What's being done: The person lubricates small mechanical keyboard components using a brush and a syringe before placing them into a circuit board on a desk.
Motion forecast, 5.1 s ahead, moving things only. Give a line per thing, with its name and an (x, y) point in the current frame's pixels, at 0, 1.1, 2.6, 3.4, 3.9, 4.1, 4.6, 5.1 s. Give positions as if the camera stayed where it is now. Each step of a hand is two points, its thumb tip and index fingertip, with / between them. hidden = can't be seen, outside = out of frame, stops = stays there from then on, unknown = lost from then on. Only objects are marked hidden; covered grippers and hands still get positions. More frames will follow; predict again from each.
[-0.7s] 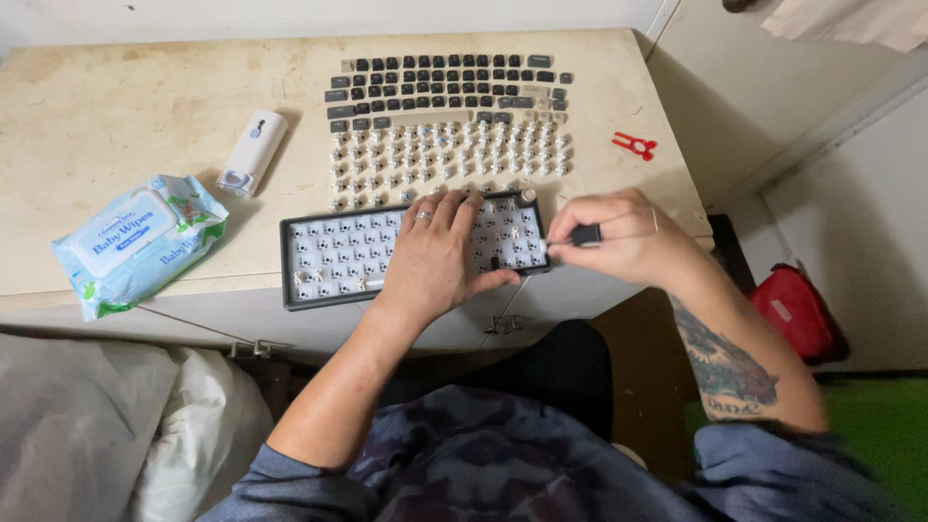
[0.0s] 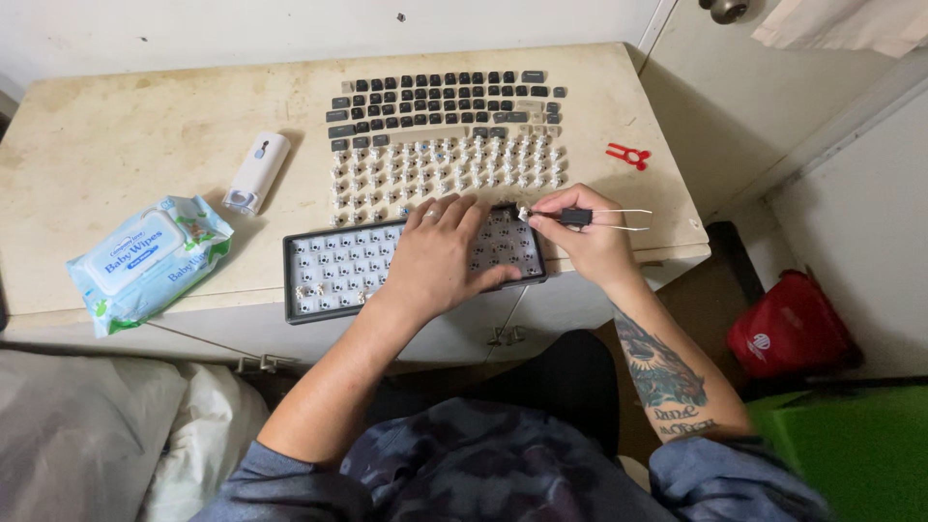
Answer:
black keyboard case with white plate: (413, 261) (413, 261) (413, 261) (426, 252) (445, 258) (472, 262) stops
black-handled wire switch puller: (576, 216) (603, 188) (597, 206) (544, 258) (561, 269) (596, 280) stops
small white keyboard switch: (523, 213) (550, 184) hidden hidden (532, 190) stops
left hand: (515, 276)/(479, 202) (539, 190)/(539, 180) (511, 230)/(500, 180) (393, 301)/(291, 243) (417, 313)/(317, 245) (444, 319)/(348, 249) (453, 315)/(367, 216) (508, 318)/(467, 208)
right hand: (535, 222)/(545, 212) (574, 185)/(578, 181) (565, 200)/(573, 193) (514, 247)/(519, 242) (533, 256)/(538, 252) (566, 263)/(575, 259) stops

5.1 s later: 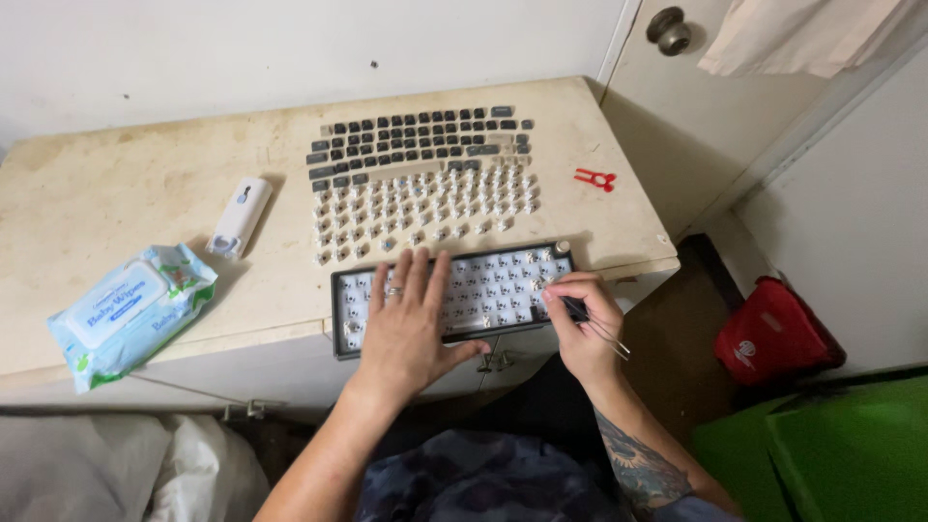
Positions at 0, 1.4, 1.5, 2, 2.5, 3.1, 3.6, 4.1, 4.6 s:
black-handled wire switch puller: (576, 309) (589, 199) (583, 197) (576, 184) hidden hidden (277, 300) (286, 283) (276, 282)
red plastic keycap puller: (594, 178) (586, 184) (583, 186) (578, 185) (450, 262) (248, 314) (247, 296) (253, 281) (255, 270)
left hand: (485, 354)/(439, 248) (516, 337)/(506, 233) (511, 338)/(508, 231) (503, 333)/(498, 221) (437, 299)/(417, 243) (248, 342)/(253, 335) (263, 329)/(257, 309) (258, 304)/(258, 286) (260, 284)/(257, 277)
right hand: (546, 294)/(553, 290) (597, 199)/(594, 176) (595, 199)/(593, 179) (584, 191)/(592, 186) (456, 265)/(457, 257) (304, 275)/(309, 268) (282, 316)/(271, 305) (291, 332)/(284, 278) (277, 328)/(286, 295)

